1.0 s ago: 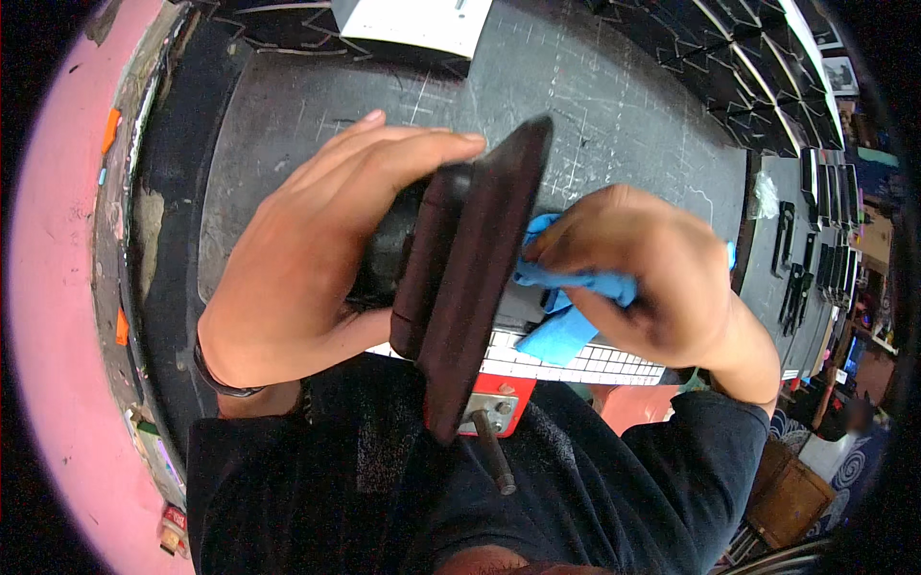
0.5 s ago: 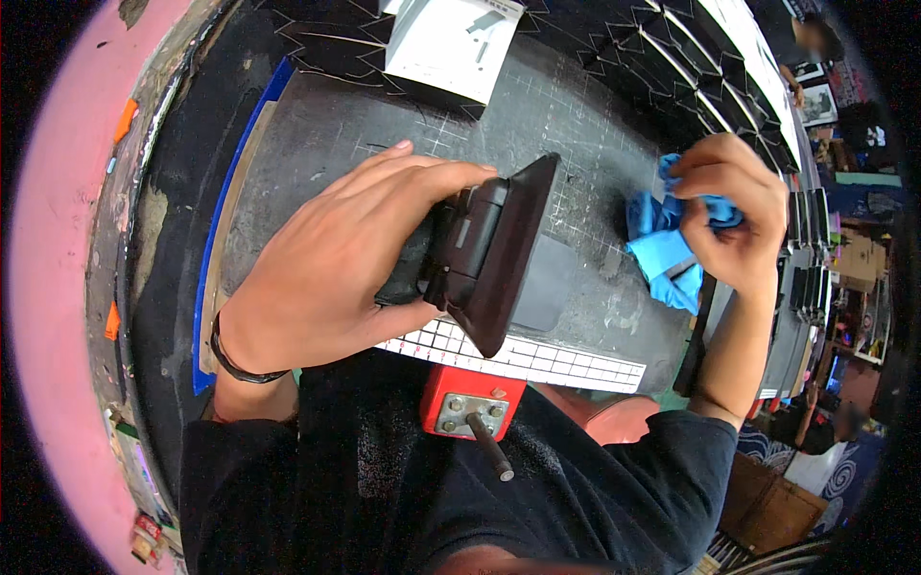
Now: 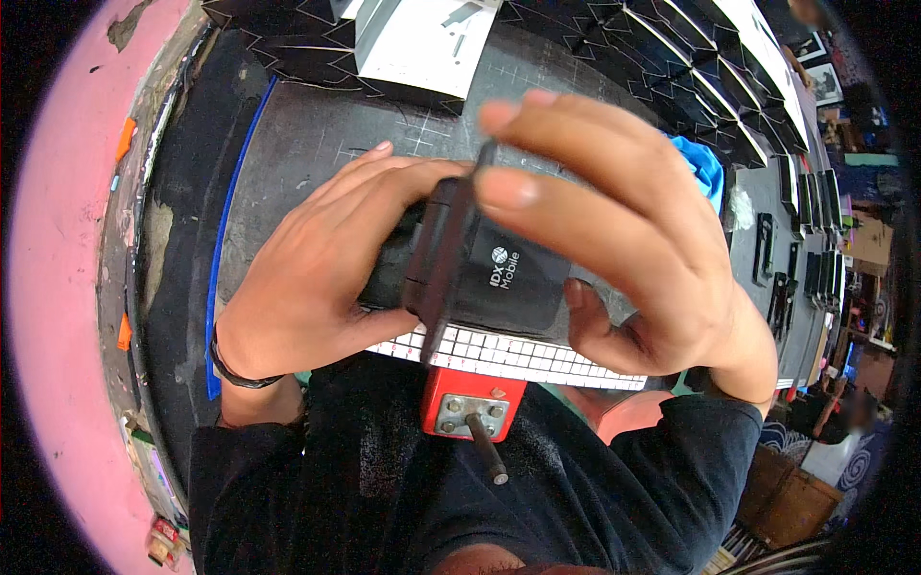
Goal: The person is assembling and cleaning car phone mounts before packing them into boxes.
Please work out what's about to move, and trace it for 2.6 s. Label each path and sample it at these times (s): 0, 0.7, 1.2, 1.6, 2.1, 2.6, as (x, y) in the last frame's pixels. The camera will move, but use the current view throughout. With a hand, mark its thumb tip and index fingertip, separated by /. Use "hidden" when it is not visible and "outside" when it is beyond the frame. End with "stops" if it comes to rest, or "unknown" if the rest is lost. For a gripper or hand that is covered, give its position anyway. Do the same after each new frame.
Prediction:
black folding phone stand: (468, 270) (493, 268) stops
left hand: (429, 296)/(446, 179) (428, 331)/(472, 166) (406, 301)/(461, 176) (410, 306)/(450, 186) (390, 323)/(392, 286) (416, 267)/(467, 260)
right hand: (578, 237)/(492, 184) (563, 351)/(575, 291) (816, 179)/(816, 180) (775, 190)/(785, 188) (778, 191)/(794, 196) unknown

